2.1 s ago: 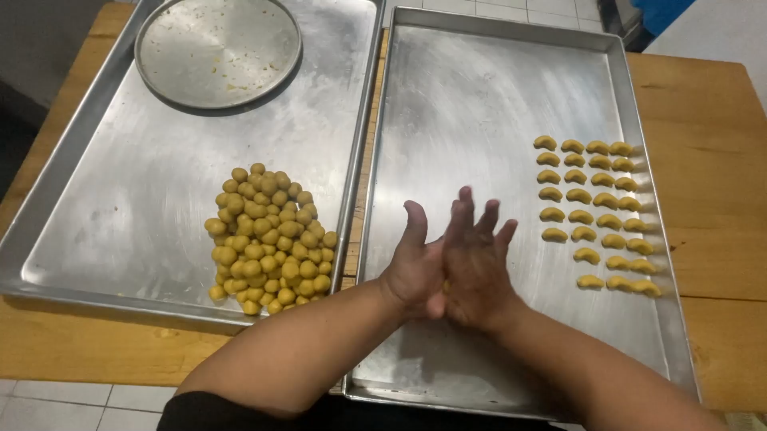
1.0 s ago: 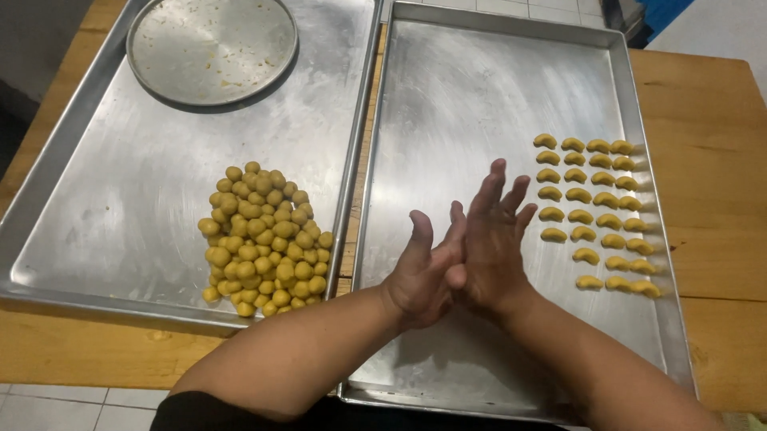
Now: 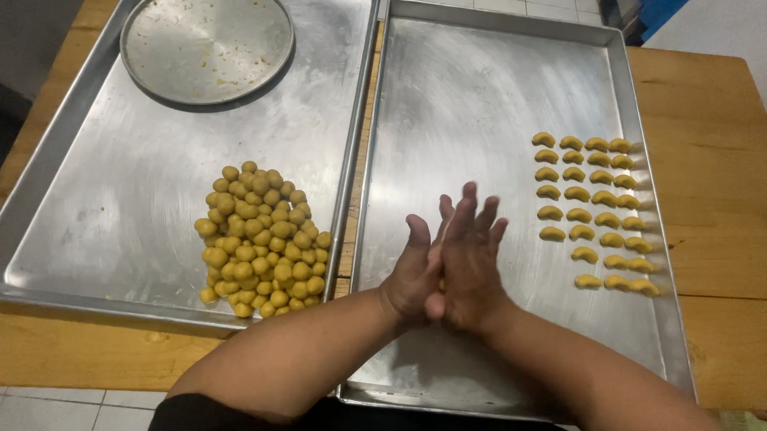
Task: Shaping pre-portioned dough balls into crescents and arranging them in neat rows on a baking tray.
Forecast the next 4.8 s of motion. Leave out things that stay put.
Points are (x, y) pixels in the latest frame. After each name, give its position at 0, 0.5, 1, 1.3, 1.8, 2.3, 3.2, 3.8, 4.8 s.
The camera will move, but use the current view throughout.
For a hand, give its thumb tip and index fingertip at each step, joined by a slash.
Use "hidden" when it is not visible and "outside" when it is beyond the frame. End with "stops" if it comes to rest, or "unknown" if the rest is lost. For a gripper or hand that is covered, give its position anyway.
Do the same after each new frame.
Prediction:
yellow dough piece: (442, 285) (448, 277) (453, 269) (457, 265) (456, 265) (452, 263) (447, 265) (444, 266) (544, 246)
left hand: (406, 199)/(478, 188) (409, 202)/(467, 189) (413, 198)/(475, 189) (402, 219)/(454, 200) (403, 218)/(456, 202) (407, 217)/(458, 202) (400, 204)/(482, 202) (381, 207)/(442, 197) (498, 269)/(496, 246)
right hand: (430, 317)/(464, 202) (427, 328)/(458, 210) (426, 327)/(461, 210) (469, 263)/(503, 172) (467, 262)/(503, 172) (465, 262)/(501, 171) (437, 279)/(474, 181) (437, 289)/(444, 254) (547, 255)/(549, 240)

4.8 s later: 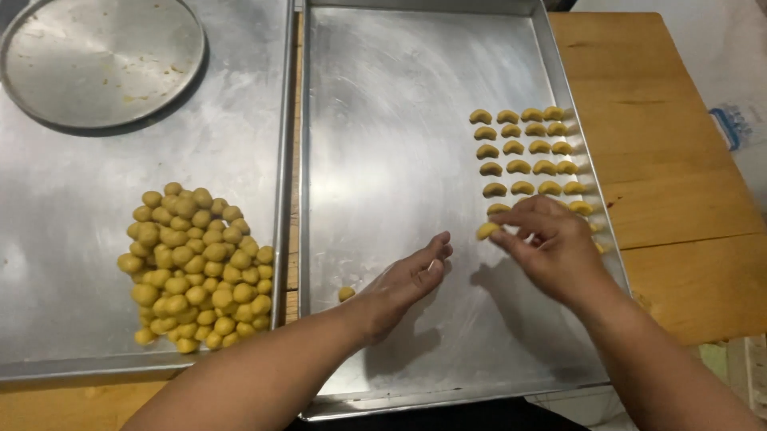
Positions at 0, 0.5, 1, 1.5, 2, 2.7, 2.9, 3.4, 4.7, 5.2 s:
yellow dough piece: (487, 230) (501, 229) (498, 226) (503, 234) stops
yellow dough piece: (346, 293) (346, 293) (346, 293) hidden hidden (378, 295) (386, 264) hidden hidden hidden
left hand: (440, 263)/(444, 235) (452, 278)/(450, 244) (454, 280)/(450, 247) (425, 252)/(431, 229) (375, 205)/(380, 188) (364, 198)/(386, 182) (372, 199)/(397, 184) (336, 199)/(423, 194) (343, 368)/(373, 212) (337, 222)/(409, 206)
right hand: (495, 237)/(494, 221) (506, 234)/(506, 222) (511, 232)/(510, 215) (507, 240)/(512, 222) (441, 286)/(427, 273) (378, 302)/(381, 293) (393, 273)/(382, 251) (371, 295)/(375, 182) (375, 330)/(398, 205) (362, 379)/(375, 249)

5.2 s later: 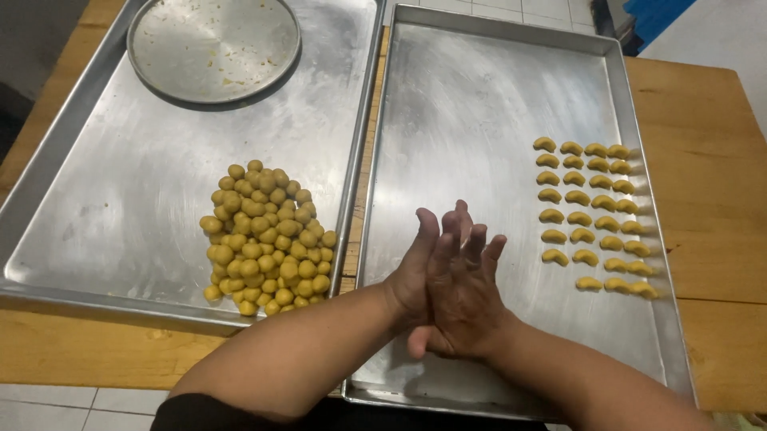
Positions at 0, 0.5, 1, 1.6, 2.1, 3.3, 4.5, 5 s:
yellow dough piece: hidden hidden (453, 276) (449, 281) (445, 285) hidden (456, 263) (495, 273)
left hand: (418, 205)/(473, 208) (414, 208)/(474, 203) (410, 214)/(477, 203) (411, 210)/(471, 196) (415, 204)/(474, 189) (408, 210)/(489, 211) (447, 212)/(444, 204) (471, 234)/(499, 230)
right hand: (411, 360)/(444, 238) (425, 348)/(456, 226) (438, 288)/(482, 192) (440, 295)/(495, 189) (433, 324)/(474, 206) (456, 277)/(499, 175) (454, 268)/(454, 258) (495, 275)/(492, 257)

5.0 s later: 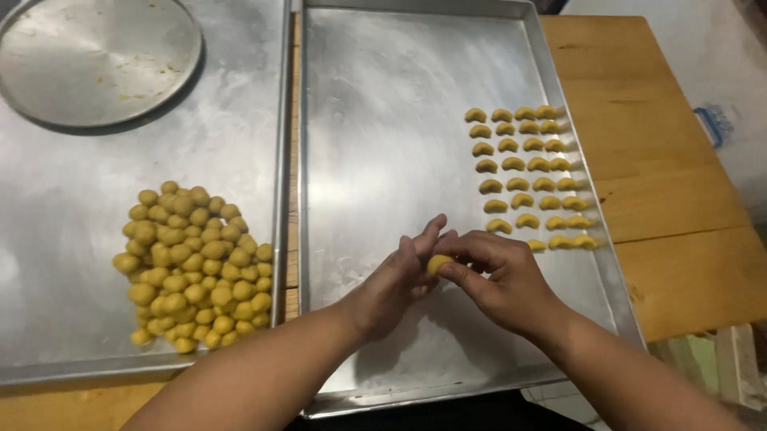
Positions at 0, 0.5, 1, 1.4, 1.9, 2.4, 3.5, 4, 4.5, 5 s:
yellow dough piece: (439, 265) (515, 227) (505, 242) (502, 246) stops
left hand: (403, 232)/(439, 217) (453, 281)/(464, 243) (458, 285)/(462, 244) (454, 276)/(457, 240) (423, 241)/(424, 208) (378, 206)/(397, 175) (330, 185)/(406, 188) (328, 196)/(404, 179) (315, 201)/(410, 179) (335, 218)/(405, 193)
right hand: (440, 265)/(435, 248) (514, 233)/(515, 219) (508, 246)/(506, 234) (504, 250)/(500, 238) (527, 229)/(522, 210) (375, 320)/(377, 301) (369, 306)/(371, 191) (369, 341)/(384, 216) (395, 271)/(422, 165) (397, 271)/(441, 158)

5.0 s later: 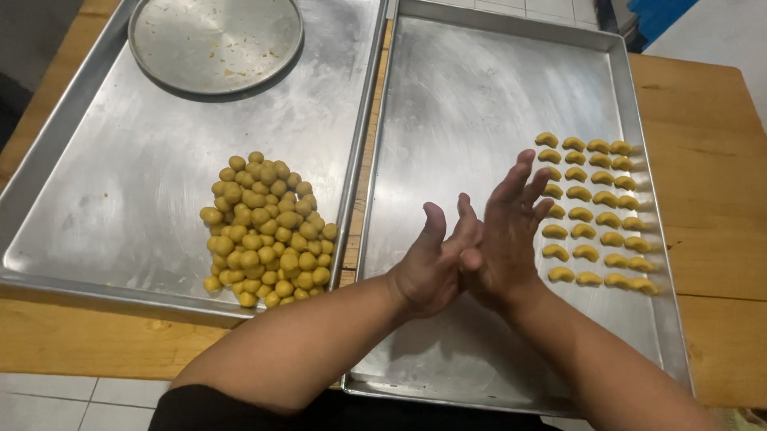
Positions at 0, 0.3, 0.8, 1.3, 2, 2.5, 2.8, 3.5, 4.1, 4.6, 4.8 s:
yellow dough piece: hidden hidden (463, 253) hidden hidden hidden hidden hidden (459, 267) (445, 249) (445, 249)
left hand: (419, 204)/(475, 197) (418, 203)/(477, 193) (414, 212)/(483, 198) (418, 211)/(468, 190) (415, 202)/(461, 190) (420, 209)/(474, 191) (426, 203)/(489, 178) (420, 213)/(472, 201) (408, 201)/(485, 209) (387, 190)/(441, 186) (393, 191)/(434, 188)
right hand: (460, 267)/(522, 168) (450, 280)/(499, 180) (476, 248)/(519, 167) (471, 264)/(516, 174) (447, 293)/(483, 189) (473, 251)/(515, 171) (440, 292)/(475, 194) (466, 244)/(513, 172) (545, 222)/(503, 162) (446, 270)/(453, 236) (444, 257)/(444, 238)

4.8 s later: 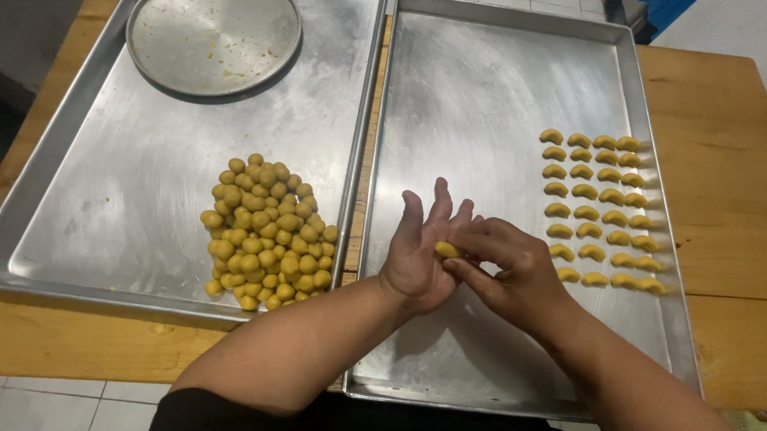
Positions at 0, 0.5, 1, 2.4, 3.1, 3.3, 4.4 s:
yellow dough piece: (447, 250) (482, 251) (607, 297) (654, 300) (637, 275) stops
rectangular metal baking tray: (516, 192) (516, 192) (516, 192) (516, 192) (513, 191) (500, 176) (487, 150)
left hand: (395, 191)/(437, 186) (471, 219)/(464, 193) (600, 301)/(548, 241) (638, 320)/(632, 292) (565, 289)/(561, 274) (546, 281)/(549, 271) (271, 164)/(297, 132)
right hand: (447, 256)/(448, 238) (476, 255)/(477, 243) (602, 303)/(610, 282) (653, 313)/(651, 298) (668, 287)/(678, 275) (657, 267)/(664, 255) (379, 237)/(361, 220)

